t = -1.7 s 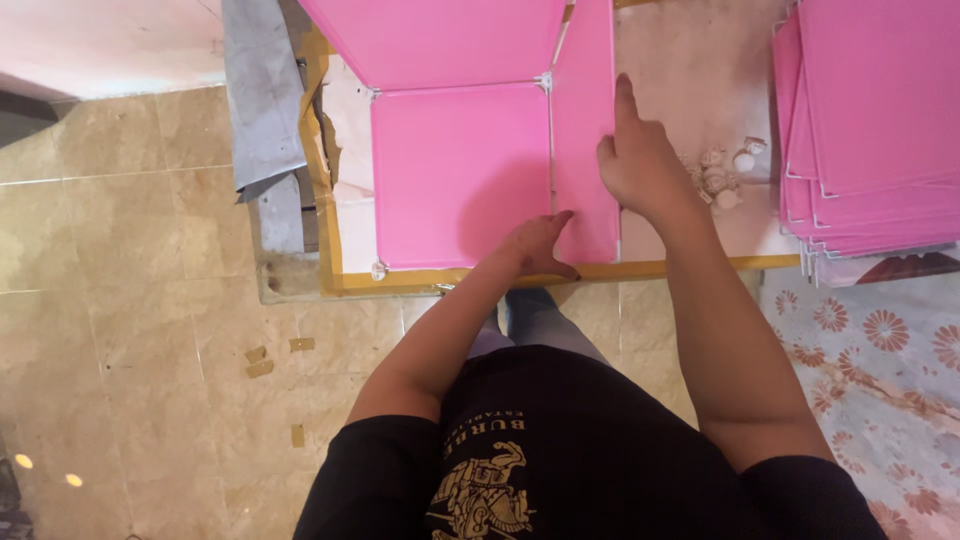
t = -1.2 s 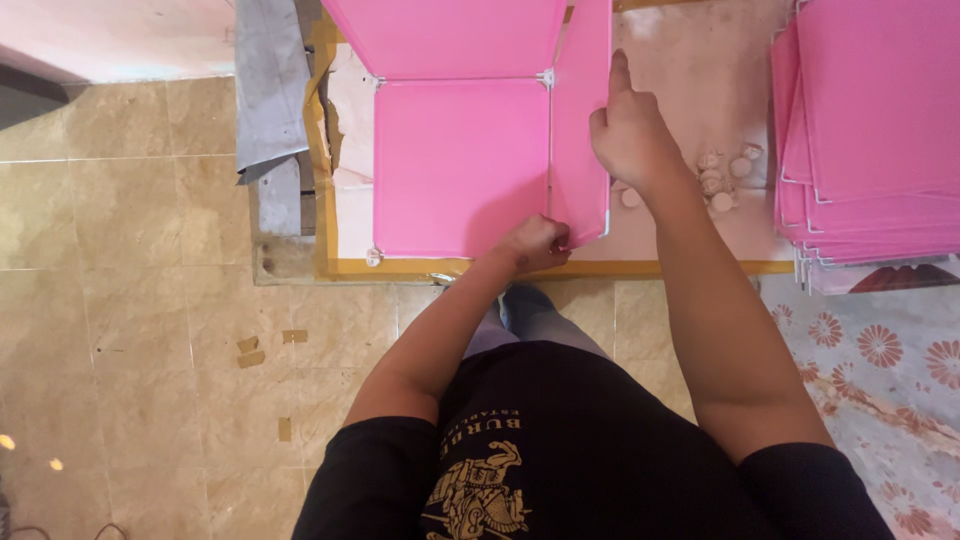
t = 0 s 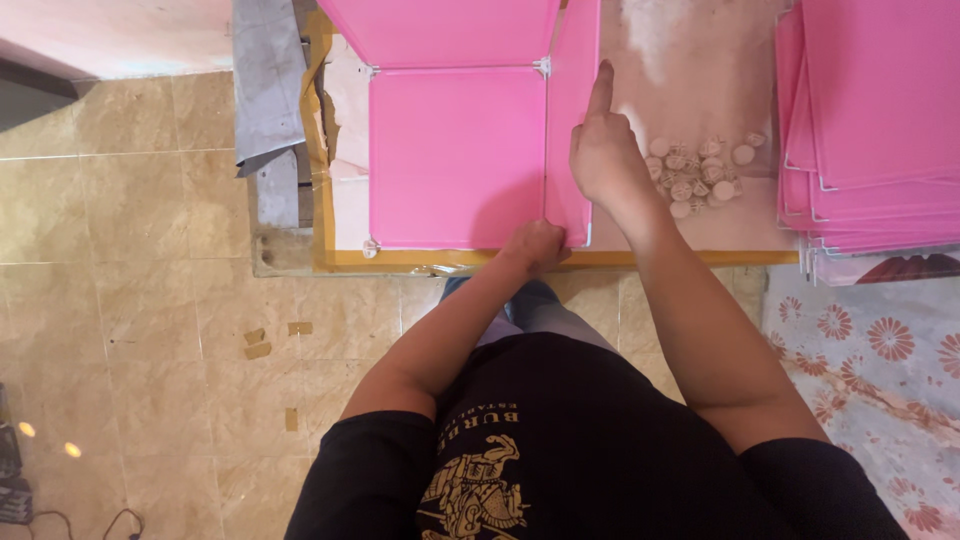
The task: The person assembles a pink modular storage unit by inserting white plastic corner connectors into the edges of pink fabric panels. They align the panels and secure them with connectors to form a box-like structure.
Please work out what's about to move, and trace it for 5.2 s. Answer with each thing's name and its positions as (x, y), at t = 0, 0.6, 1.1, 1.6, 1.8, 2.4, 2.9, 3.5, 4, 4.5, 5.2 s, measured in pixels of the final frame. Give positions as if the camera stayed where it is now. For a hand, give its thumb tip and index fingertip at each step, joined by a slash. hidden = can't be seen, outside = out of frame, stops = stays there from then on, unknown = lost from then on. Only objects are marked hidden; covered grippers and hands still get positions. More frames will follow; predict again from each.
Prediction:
pink square panel: (570, 112) (579, 90) (575, 98) (595, 86) (597, 79) (597, 142) stops
pink square panel: (893, 87) (893, 87) (893, 87) (929, 30) (937, 19) (945, 10) outside outside outside (118, 138) (292, 155)
left hand: (567, 250)/(554, 245) (576, 251)/(555, 244) (574, 78)/(553, 39) (569, 85)/(576, 22) (569, 82)/(574, 16) (583, 57)/outside (879, 134)/(887, 66) outside outside (129, 163)/(107, 101) (288, 163)/(275, 128)
right hand: (583, 129)/(617, 62) (578, 108)/(606, 72) (728, 133)/(732, 134) (807, 137)/(845, 152) (814, 127)/(846, 150) (812, 114)/(836, 146) (848, 111)/(852, 118) outside outside (189, 76)/(165, 6) (299, 91)/(253, 52)

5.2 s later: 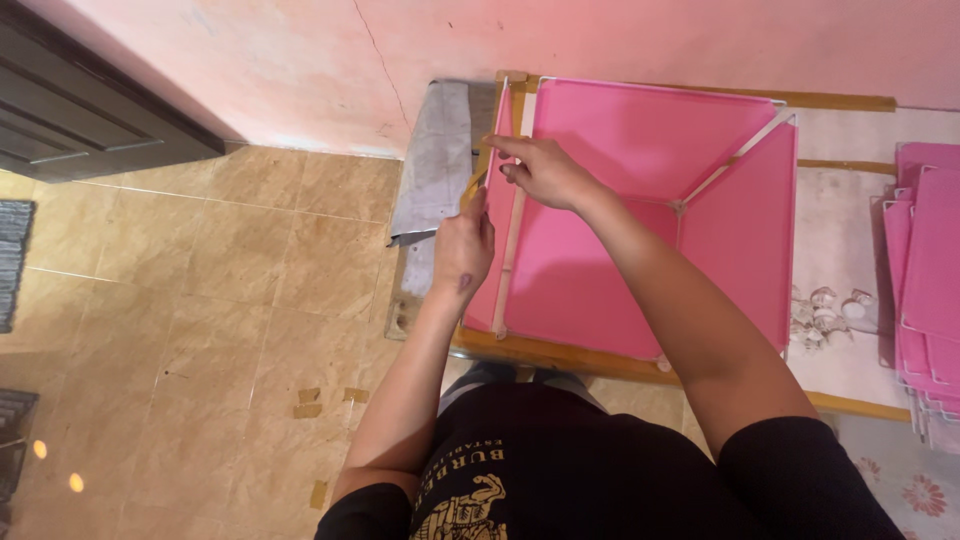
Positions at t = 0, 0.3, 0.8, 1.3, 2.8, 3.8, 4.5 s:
right hand: (507, 169)/(487, 137) (514, 168)/(492, 142) (517, 164)/(493, 137) (520, 161)/(493, 136) stops

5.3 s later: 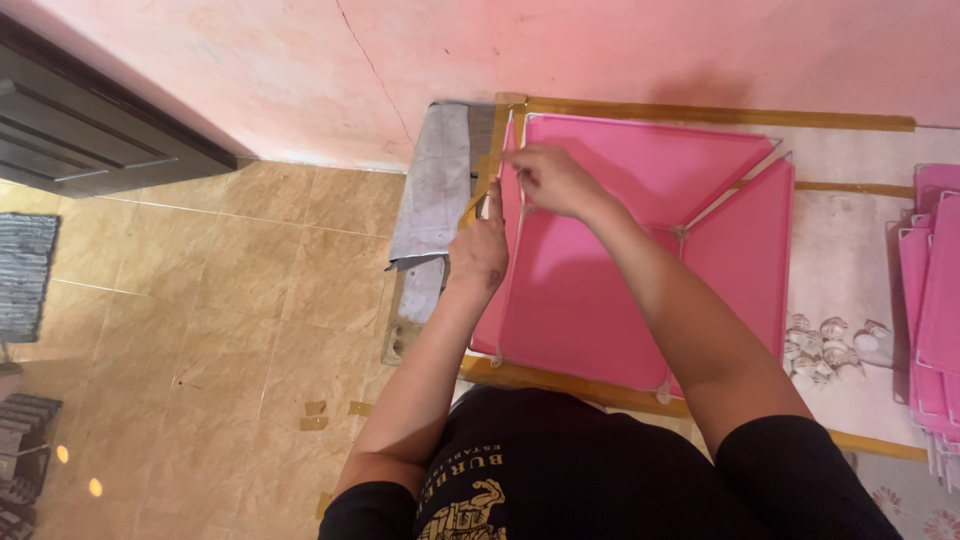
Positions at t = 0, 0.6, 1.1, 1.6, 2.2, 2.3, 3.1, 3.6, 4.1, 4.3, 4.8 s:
left hand: (489, 237)/(485, 178) (493, 237)/(497, 181) (482, 231)/(482, 171) (481, 234)/(480, 173) (484, 236)/(483, 175) (484, 236)/(484, 175) (489, 232)/(490, 173) (492, 233)/(496, 177) (500, 228)/(492, 179) stops
right hand: (527, 175)/(504, 157) (569, 151)/(553, 112) (569, 153)/(553, 113) (571, 156)/(553, 115) (570, 157)/(551, 117) (571, 157)/(552, 118) (572, 160)/(550, 121) (578, 151)/(550, 116) (510, 262)/(508, 217) (475, 349)/(490, 254) (460, 360)/(491, 277)

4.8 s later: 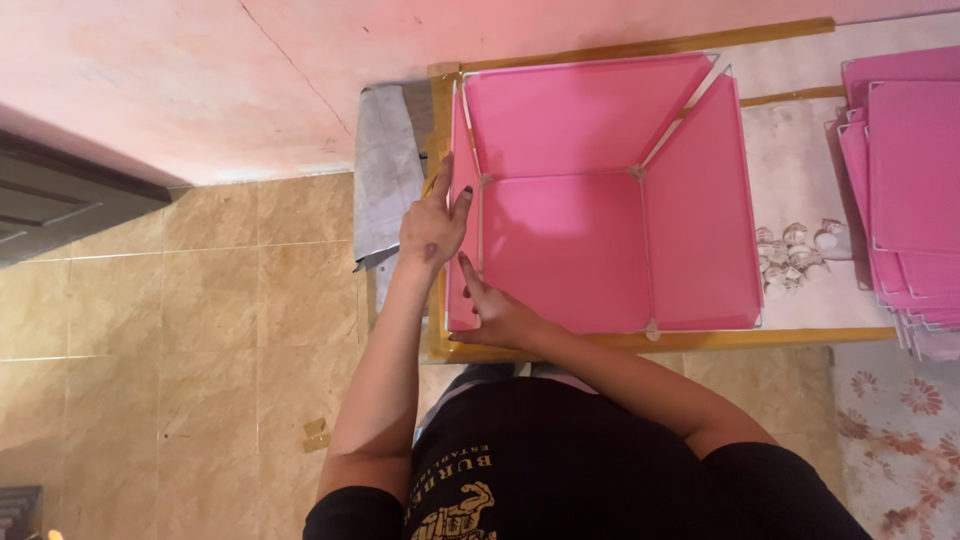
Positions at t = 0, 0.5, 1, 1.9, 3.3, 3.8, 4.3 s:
pink square panel: (465, 210) (470, 207) (460, 199) (453, 203) (459, 243) stops
left hand: (468, 194)/(444, 152) (456, 327)/(464, 291) (454, 293)/(472, 289) (468, 317)/(468, 316) (476, 337)/(471, 331) (476, 340)/(472, 337) (478, 329)/(472, 331)
right hand: (451, 341)/(465, 251) (452, 336)/(467, 248) (446, 332)/(453, 251) (469, 326)/(474, 276) (519, 353)/(495, 335) stops

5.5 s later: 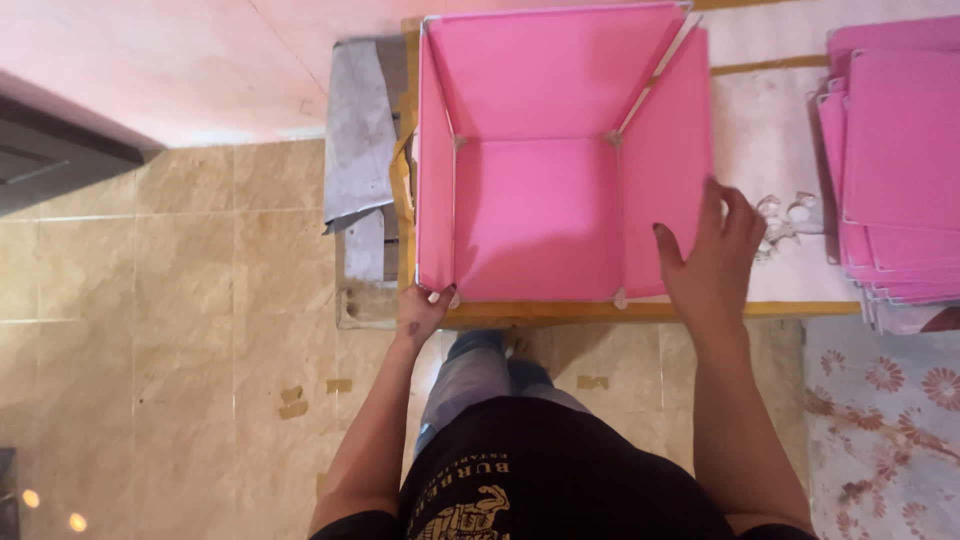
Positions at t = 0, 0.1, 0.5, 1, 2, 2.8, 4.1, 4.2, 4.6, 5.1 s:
pink square panel: (666, 172) (670, 177) (676, 167) (688, 160) (669, 177) (685, 188) (677, 174) stops
pink square panel: (435, 165) (439, 165) (445, 159) (450, 162) (429, 188) stops
partly assembled pink storage cube: (537, 162) (540, 165) (547, 160) (554, 151) (540, 162) (550, 163) (539, 161) stops
white plastic corner connector: hidden hidden hidden hidden (725, 260) (725, 260) hidden hidden (701, 242) (784, 14)
left hand: (453, 287)/(443, 276) (457, 282)/(452, 279) (456, 265)/(455, 271) (495, 287)/(485, 300) (657, 21)/(653, 13) (663, 30)/(670, 30) (669, 27)/outside (659, 29)/outside (653, 30)/(658, 8) (642, 36)/outside
right hand: (664, 234)/(709, 187) (670, 234)/(723, 192) (711, 217)/(716, 191) (710, 180)/(721, 168) (675, 93)/(684, 79) (702, 66)/(694, 75) (694, 258)/(685, 245) (694, 258)/(685, 249) (683, 247)/(684, 236) (734, 56)/(740, 17)

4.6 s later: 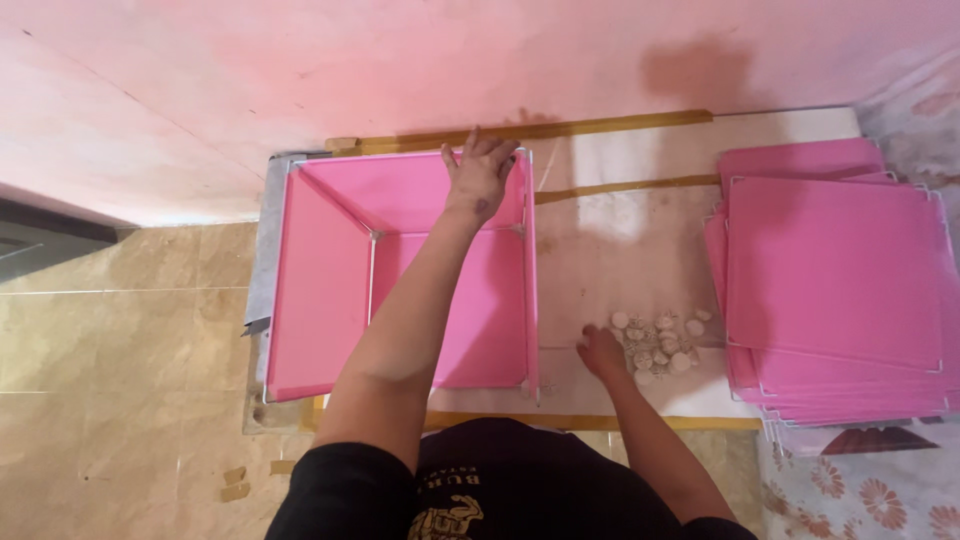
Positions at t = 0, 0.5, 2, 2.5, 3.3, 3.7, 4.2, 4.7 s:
white plastic corner connector: (586, 339) (545, 180) (505, 147) (498, 146) (493, 142) (494, 141) (499, 141) (503, 141)
left hand: (509, 162)/(515, 144) (501, 166)/(517, 137) (516, 166)/(531, 136) (513, 165)/(530, 133) stops
right hand: (581, 340)/(584, 329) (569, 189)/(571, 158) (558, 147)/(554, 119) (552, 146)/(547, 119) (557, 136)/(549, 115) (564, 135)/(552, 113) (569, 136)/(556, 115) (572, 136)/(558, 115)

